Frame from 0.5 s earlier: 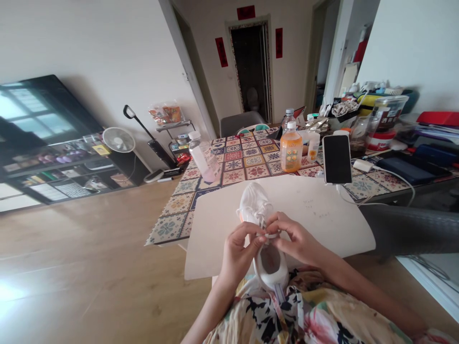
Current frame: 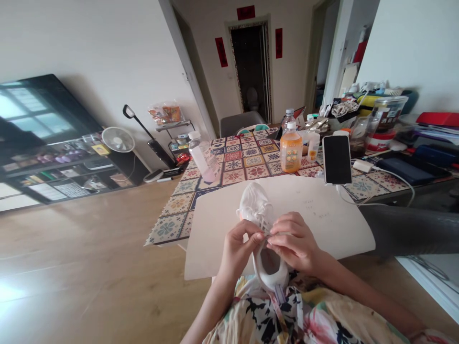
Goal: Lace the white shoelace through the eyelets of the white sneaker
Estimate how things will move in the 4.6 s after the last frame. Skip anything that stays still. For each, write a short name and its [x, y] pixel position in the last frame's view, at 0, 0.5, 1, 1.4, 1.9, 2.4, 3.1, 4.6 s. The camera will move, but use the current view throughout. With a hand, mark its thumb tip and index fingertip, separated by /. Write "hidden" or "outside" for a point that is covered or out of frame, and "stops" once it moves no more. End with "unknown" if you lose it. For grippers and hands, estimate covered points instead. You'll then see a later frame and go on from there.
white shoelace: [265, 235] [263, 237] [263, 237] [268, 243] [269, 249] [266, 239] [264, 236] [267, 241]
left hand: [264, 232]/[261, 240] [256, 221]/[253, 230] [249, 227]/[248, 231] [265, 252]/[262, 243] [257, 255]/[261, 251] [268, 245]/[263, 251] [174, 285]/[196, 287] [273, 262]/[268, 265]
right hand: [272, 244]/[269, 249] [272, 265]/[277, 272] [267, 260]/[273, 251] outside [275, 246]/[273, 251] [274, 237]/[270, 239] [342, 196]/[334, 204] [282, 269]/[273, 266]

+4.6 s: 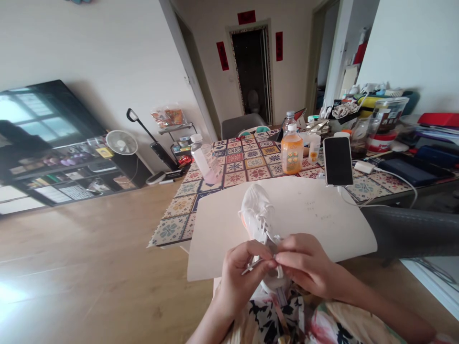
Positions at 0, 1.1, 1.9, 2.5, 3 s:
white shoelace: [268, 243] [265, 240] [268, 239] [264, 233] [264, 239]
left hand: [275, 264]/[269, 267] [211, 223]/[205, 218] [259, 236]/[262, 241] [256, 239]/[264, 242] [251, 238]/[258, 238]
right hand: [283, 270]/[274, 268] [359, 276]/[359, 273] [277, 247]/[282, 251] [273, 239]/[269, 246] [277, 246]/[281, 249]

